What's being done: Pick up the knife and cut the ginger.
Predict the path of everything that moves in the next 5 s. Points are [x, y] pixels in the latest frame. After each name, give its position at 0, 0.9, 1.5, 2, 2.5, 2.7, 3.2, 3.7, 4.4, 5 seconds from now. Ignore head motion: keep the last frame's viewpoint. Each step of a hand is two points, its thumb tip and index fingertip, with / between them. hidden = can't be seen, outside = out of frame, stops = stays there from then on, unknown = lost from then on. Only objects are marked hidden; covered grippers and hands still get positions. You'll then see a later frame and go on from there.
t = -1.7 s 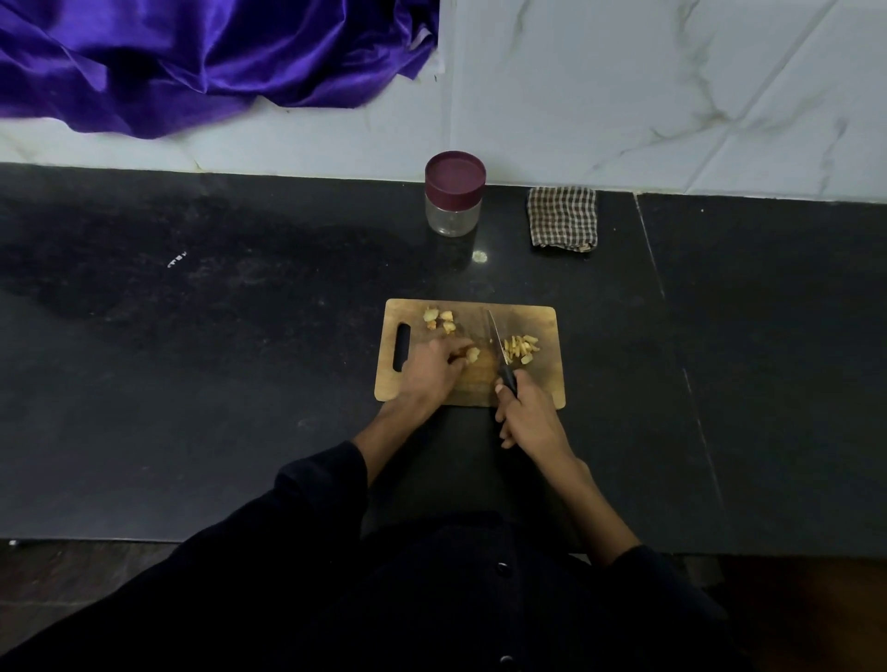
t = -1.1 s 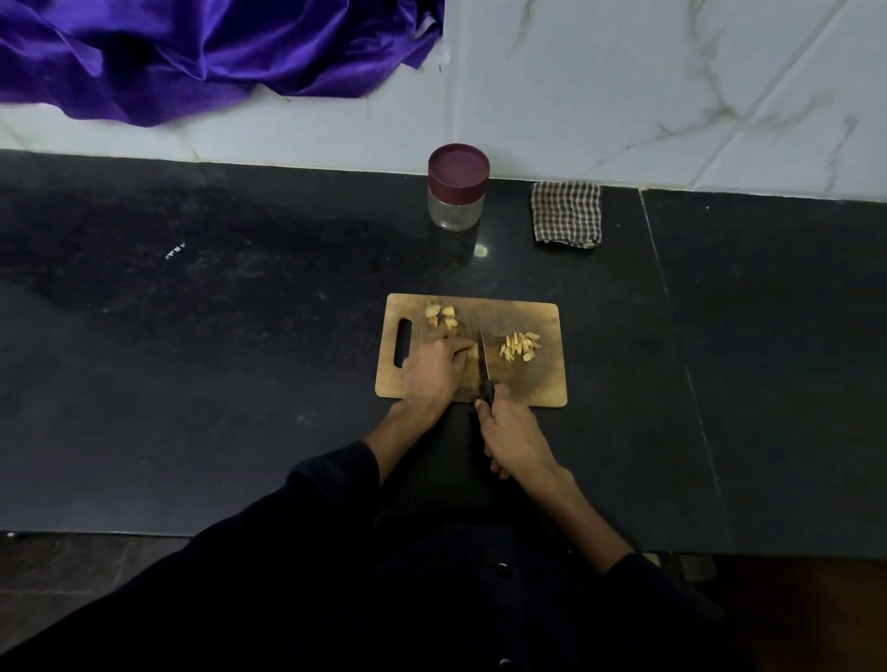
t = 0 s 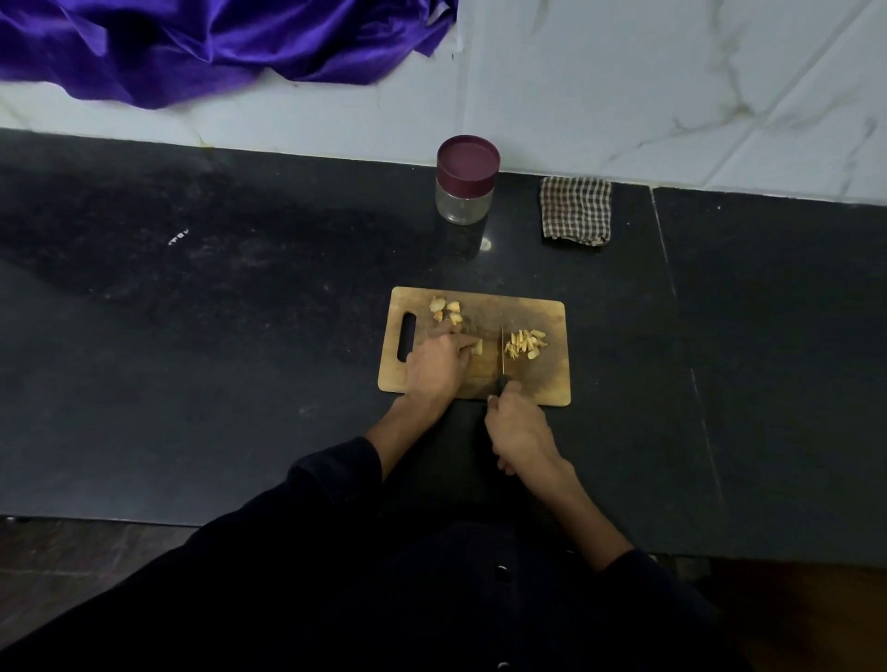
black-handled knife: [502, 371] [484, 376] [484, 376] [482, 376] [509, 381] [497, 377] [485, 373] stops
right hand: [491, 393]/[497, 400] [475, 402]/[484, 404] [476, 400]/[485, 402] [479, 411]/[486, 409] [500, 405]/[503, 411] [487, 399]/[493, 401] [481, 396]/[485, 409] [473, 411]/[483, 409] [482, 410]/[491, 405] [474, 403]/[481, 407]

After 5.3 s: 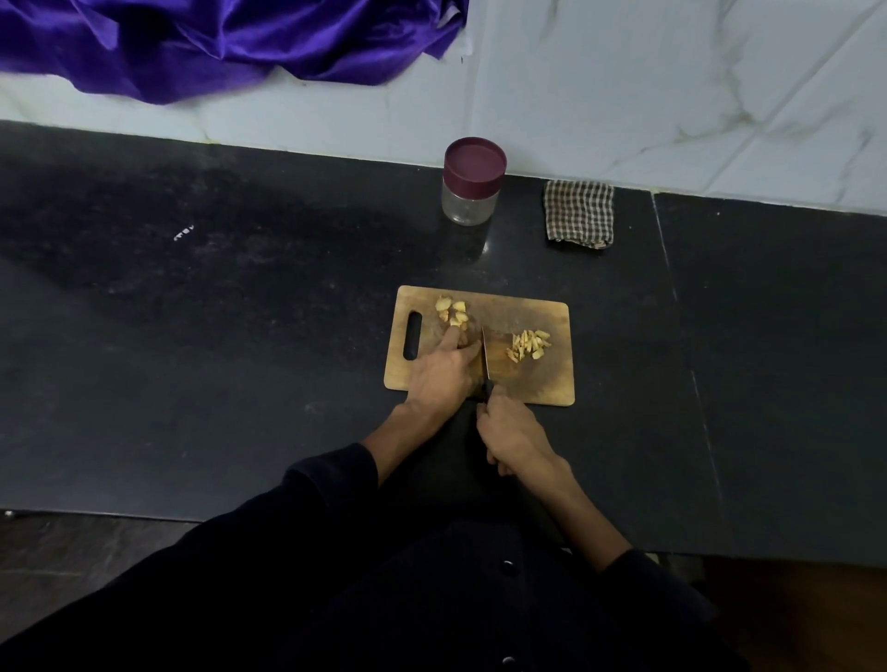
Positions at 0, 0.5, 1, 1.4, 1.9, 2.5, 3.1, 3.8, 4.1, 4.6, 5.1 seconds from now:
black-handled knife: [488, 377] [503, 381] [481, 377] [524, 380] [519, 372] [506, 360] stops
ginger piece: [443, 316] [443, 316] [443, 316] [443, 316] [443, 316] [442, 317] [448, 322] [474, 341] [476, 345] stops
left hand: [465, 361]/[477, 341] [460, 363]/[476, 338] [456, 358]/[468, 339] [458, 355]/[467, 339] [460, 356]/[467, 339] [446, 333]/[447, 321] [455, 326]/[453, 319] [471, 340]/[466, 336] [468, 350]/[473, 337] stops
right hand: [483, 402]/[489, 404] [496, 407]/[503, 410] [478, 407]/[485, 409] [516, 403]/[518, 409] [515, 382]/[520, 390] [504, 373]/[502, 380] stops

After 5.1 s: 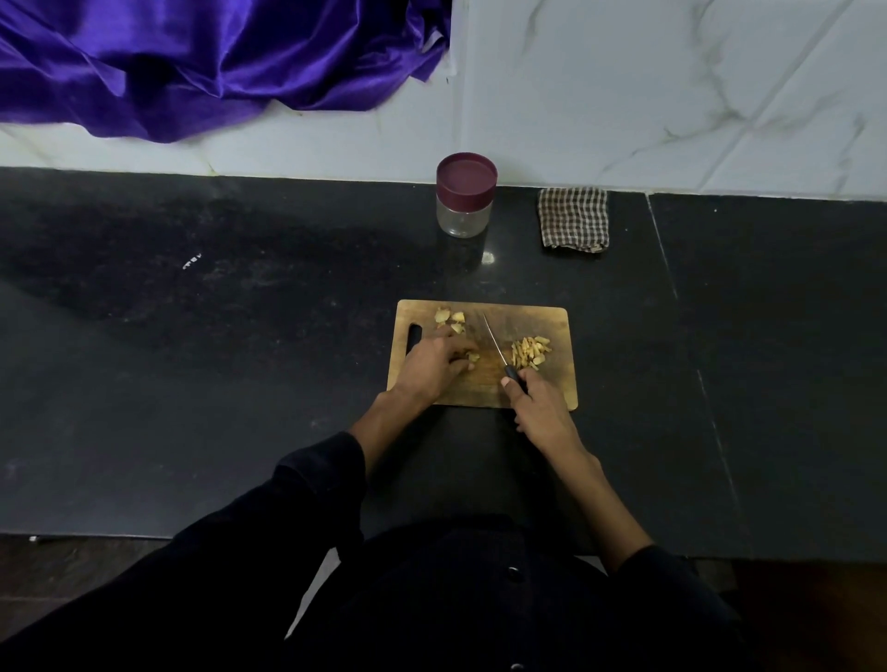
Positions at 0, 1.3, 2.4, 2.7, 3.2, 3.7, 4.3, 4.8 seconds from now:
black-handled knife: [506, 364] [495, 376] [487, 376] [486, 384] [487, 378] [484, 381] [490, 391] [485, 381]
right hand: [504, 377]/[504, 382] [489, 393]/[490, 400] [479, 394]/[486, 399] [483, 408]/[489, 410] [477, 397]/[483, 405] [475, 402]/[480, 409] [484, 414]/[489, 424] [478, 400]/[484, 407]

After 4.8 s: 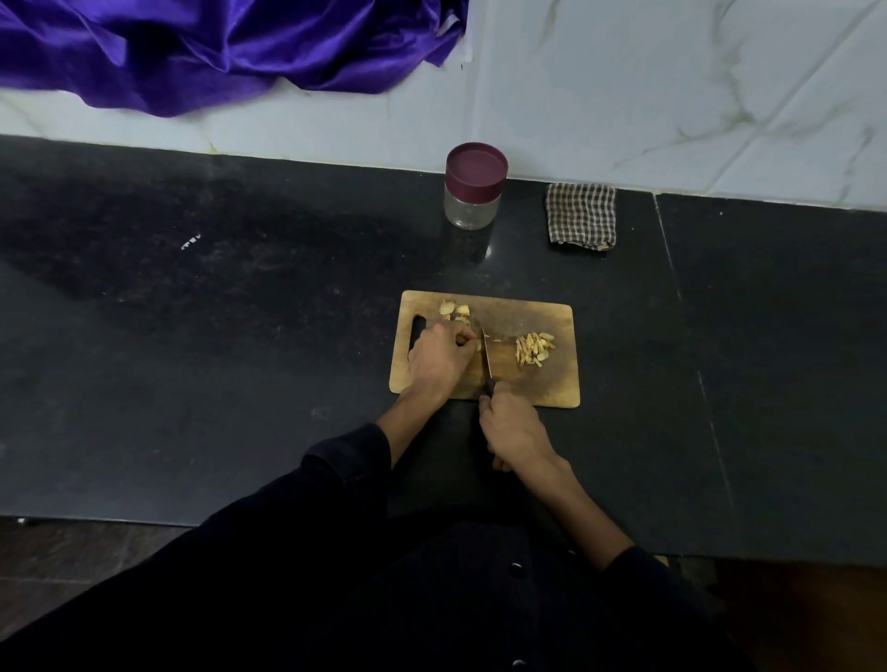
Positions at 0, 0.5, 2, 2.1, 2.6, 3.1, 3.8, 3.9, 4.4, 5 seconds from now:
black-handled knife: [489, 376] [516, 382] [512, 382] [504, 380] [481, 373] [481, 375] [499, 379] [487, 377] [472, 384] [508, 376]
left hand: [469, 341]/[476, 341] [471, 342]/[476, 343] [469, 341]/[474, 338] [469, 341]/[472, 337] [466, 341]/[471, 335] [466, 341]/[472, 338] [466, 340]/[470, 337] [464, 342]/[466, 338] [455, 338]/[451, 329] [454, 339]/[454, 330]
right hand: [481, 394]/[487, 402] [504, 395]/[509, 408] [500, 397]/[505, 409] [495, 397]/[501, 407] [473, 396]/[480, 399] [474, 405]/[483, 398] [488, 397]/[493, 404] [477, 397]/[485, 403] [467, 405]/[472, 412] [501, 395]/[505, 404]

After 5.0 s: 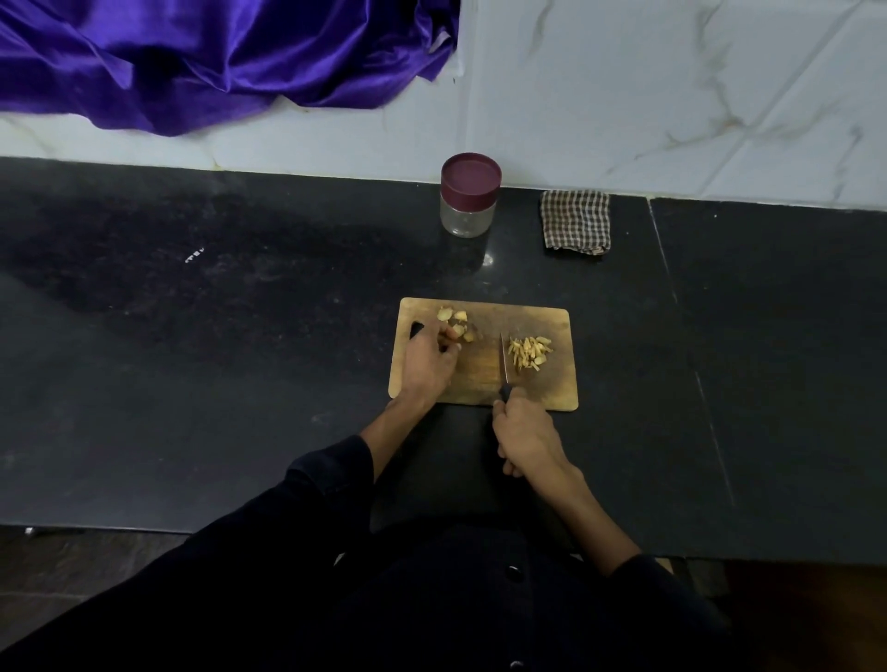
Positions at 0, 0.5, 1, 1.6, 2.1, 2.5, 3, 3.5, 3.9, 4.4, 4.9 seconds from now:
black-handled knife: [506, 380] [505, 355] [506, 358] [506, 359] [506, 359] [507, 363] [495, 379] [492, 379] [490, 386] [499, 382] [488, 380]
ginger piece: [459, 328] [458, 328] [457, 331] [474, 352] [472, 351] [476, 353] stops
left hand: [452, 344]/[451, 335] [457, 329]/[456, 320] [458, 334]/[456, 325] [472, 349]/[472, 350] [462, 346]/[466, 341] [471, 358]/[473, 345] stops
right hand: [499, 398]/[504, 407] [498, 376]/[503, 381] [496, 376]/[503, 380] [499, 377]/[505, 381] [500, 376]/[506, 381] [501, 383]/[506, 392] [488, 397]/[493, 406] [482, 394]/[489, 404] [484, 408]/[490, 414] [489, 400]/[495, 409] [478, 398]/[485, 406]

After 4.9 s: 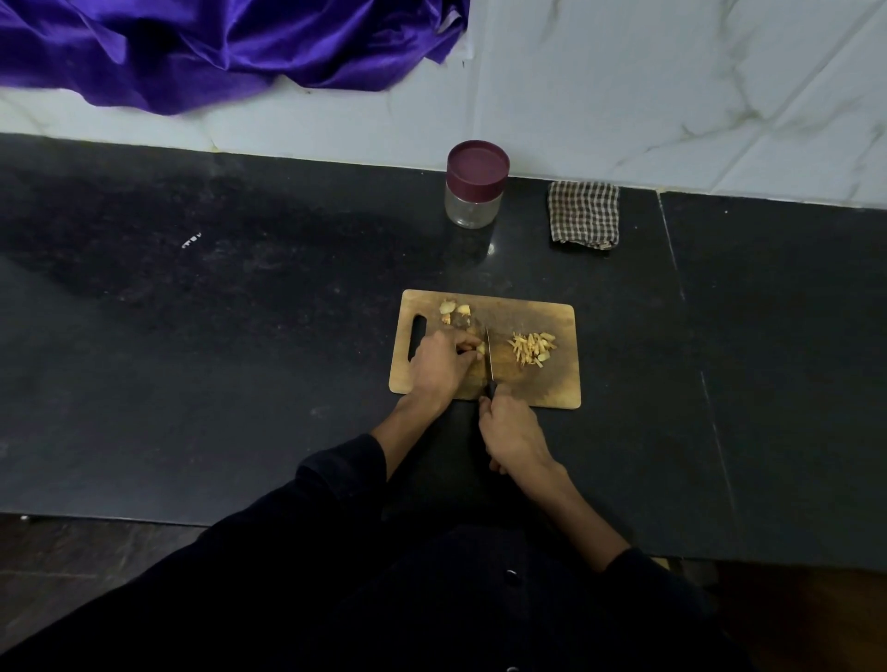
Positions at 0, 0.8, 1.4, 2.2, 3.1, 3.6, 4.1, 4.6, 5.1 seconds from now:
black-handled knife: [491, 377] [491, 383] [492, 376] [492, 379] [490, 375] [486, 375] [502, 376] [511, 386] [515, 407]
right hand: [480, 395]/[486, 403] [484, 408]/[491, 410] [489, 398]/[495, 400] [490, 404]/[494, 411] [481, 394]/[487, 401] [482, 400]/[488, 406] [494, 393]/[500, 404] [502, 407]/[505, 418] [507, 405]/[506, 429]

